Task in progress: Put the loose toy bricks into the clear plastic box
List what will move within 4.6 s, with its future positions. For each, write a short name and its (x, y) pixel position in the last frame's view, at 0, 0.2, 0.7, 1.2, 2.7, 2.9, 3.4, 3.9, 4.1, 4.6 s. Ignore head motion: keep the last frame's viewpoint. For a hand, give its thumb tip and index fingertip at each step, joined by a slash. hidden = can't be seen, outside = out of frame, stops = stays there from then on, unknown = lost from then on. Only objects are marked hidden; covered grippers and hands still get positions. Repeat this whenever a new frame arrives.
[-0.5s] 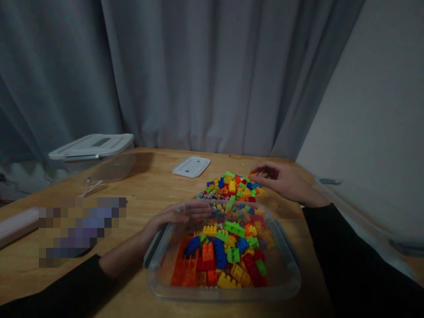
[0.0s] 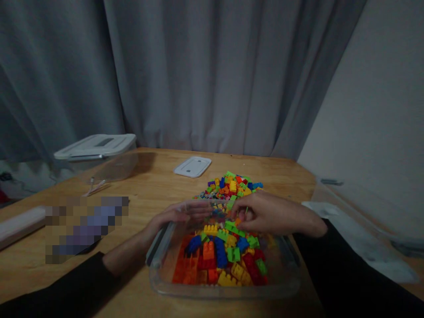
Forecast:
small orange toy brick: (237, 222) (231, 227) (231, 230) hidden hidden hidden hidden hidden hidden hidden
right hand: (243, 226)/(233, 225) (241, 230)/(228, 229) (242, 235)/(224, 229) unknown

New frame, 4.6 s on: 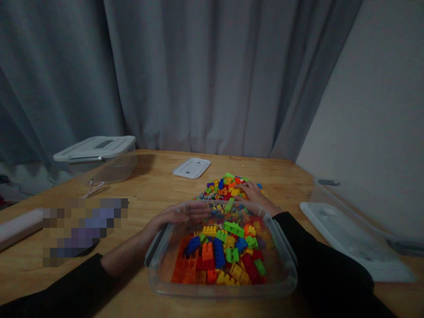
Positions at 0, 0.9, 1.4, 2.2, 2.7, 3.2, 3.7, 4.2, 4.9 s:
long yellow toy brick: (235, 192) (244, 181) (242, 179) (227, 195) (216, 226) (216, 228) stops
right hand: (235, 197)/(234, 188) (243, 182)/(244, 180) (239, 185)/(239, 172) (231, 207)/(220, 186) (222, 237)/(211, 217) (226, 231)/(215, 220) (225, 230)/(220, 230) (226, 228)/(229, 237) (251, 181)/(249, 183)

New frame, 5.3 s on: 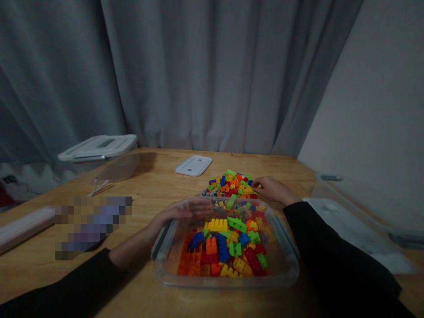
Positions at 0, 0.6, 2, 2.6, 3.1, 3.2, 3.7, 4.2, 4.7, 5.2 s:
yellow toy brick: hidden hidden hidden hidden hidden hidden (243, 175) (225, 211) (213, 248) (208, 260)
right hand: (253, 188)/(251, 189) (253, 190)/(250, 188) (253, 191)/(250, 190) (255, 188)/(251, 186) (254, 182)/(251, 180) (254, 181)/(251, 178) (249, 179)/(248, 174) (233, 215)/(229, 211) (222, 252)/(217, 246) (217, 260)/(208, 258)

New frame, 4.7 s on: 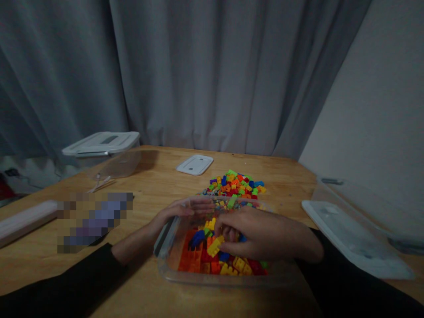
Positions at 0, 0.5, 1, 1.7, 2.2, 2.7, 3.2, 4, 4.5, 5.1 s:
yellow toy brick: (215, 246) (210, 259) (211, 264) (213, 267) (216, 266) (221, 268) stops
right hand: (224, 251)/(218, 245) (218, 258)/(209, 256) (219, 266)/(206, 266) (219, 273)/(227, 277) (220, 267)/(233, 270) (218, 261)/(229, 261) (249, 182)/(251, 187) (237, 198)/(235, 194) (237, 201)/(233, 199) (239, 201)/(236, 197)

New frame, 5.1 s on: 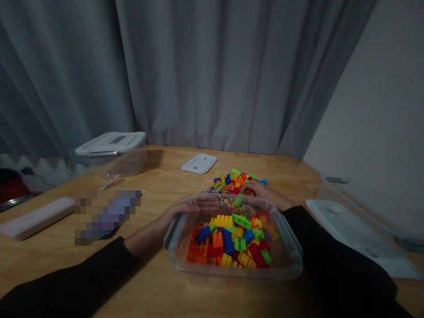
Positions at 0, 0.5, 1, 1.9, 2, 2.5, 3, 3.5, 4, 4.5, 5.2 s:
long green toy brick: hidden (244, 200) (247, 194) (251, 177) (244, 181) (222, 242) (220, 235) (214, 247) (207, 249) (206, 262) (206, 263)
right hand: (243, 198)/(240, 195) (251, 201)/(251, 198) (253, 198)/(252, 195) (256, 185)/(259, 182) (251, 187)/(253, 184) (231, 247)/(234, 237) (231, 235)/(230, 232) (223, 247)/(225, 244) (222, 254)/(216, 254) (225, 266)/(217, 269) (232, 206)/(227, 207)

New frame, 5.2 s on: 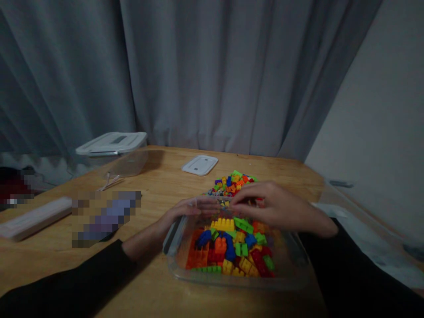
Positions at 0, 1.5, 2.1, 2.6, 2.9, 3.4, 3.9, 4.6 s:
right hand: (235, 211)/(230, 211) (255, 204)/(254, 204) (254, 208)/(254, 206) (255, 205)/(252, 205) (254, 205)/(252, 205) (255, 206)/(254, 205) (255, 208)/(252, 205) (255, 207)/(251, 204)

